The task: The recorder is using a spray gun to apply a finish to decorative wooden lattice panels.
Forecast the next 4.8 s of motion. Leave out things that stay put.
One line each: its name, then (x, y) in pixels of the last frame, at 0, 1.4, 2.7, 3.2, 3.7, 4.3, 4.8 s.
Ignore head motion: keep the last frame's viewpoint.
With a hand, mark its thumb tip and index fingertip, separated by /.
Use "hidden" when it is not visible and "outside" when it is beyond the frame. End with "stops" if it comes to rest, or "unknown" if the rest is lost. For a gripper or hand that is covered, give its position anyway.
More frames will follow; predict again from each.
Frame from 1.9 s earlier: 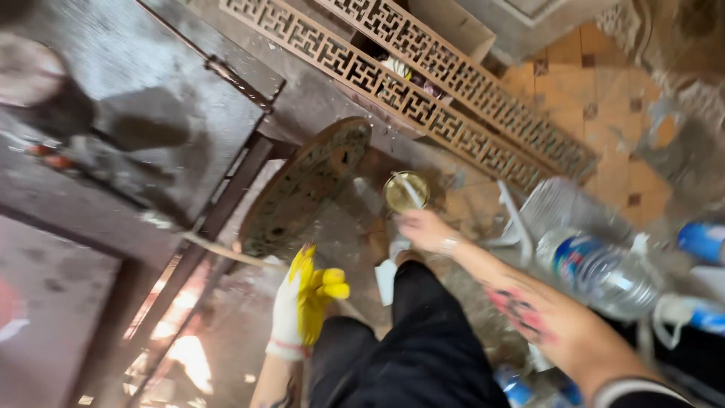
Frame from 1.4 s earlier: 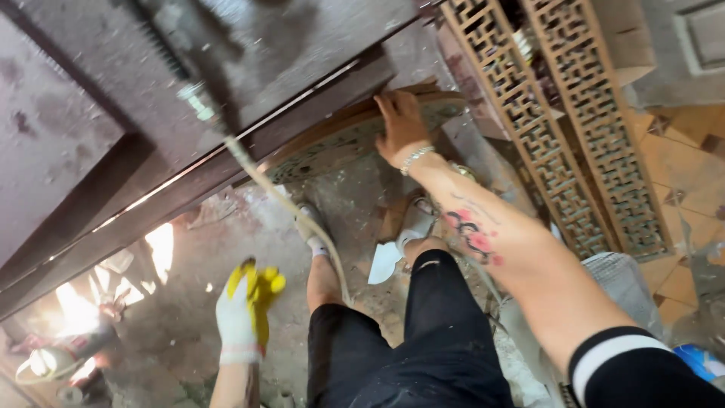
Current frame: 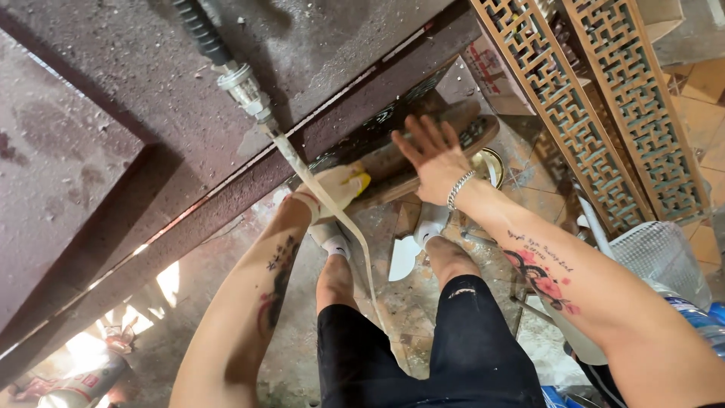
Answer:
rectangular wooden lattice panel with circular motif: (379, 125) hidden hidden hidden outside outside outside
round wooden lattice panels: (408, 168) (419, 180) (349, 163) (364, 155) stops
left hand: (375, 183)/(371, 168) (333, 190)/(326, 184) unknown
right hand: (420, 191)/(398, 136) (471, 207)/(443, 174) (359, 102)/(358, 88) (413, 156)/(425, 134) outside outside outside

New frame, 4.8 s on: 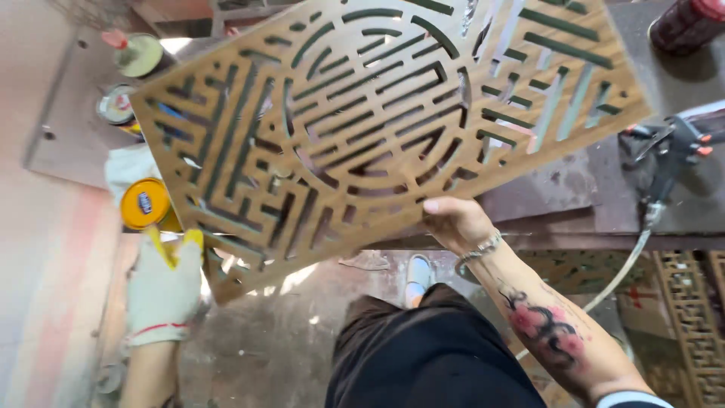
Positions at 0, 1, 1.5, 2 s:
rectangular wooden lattice panel with circular motif: (377, 108) (364, 90) (361, 84) (361, 84)
left hand: (191, 231)/(173, 213) (186, 200)/(171, 186) (225, 200)/(204, 165) (289, 244)/(266, 220)
right hand: (430, 204)/(421, 188) (408, 163)/(402, 162) (678, 192)/(709, 201) (651, 153)/(654, 154)

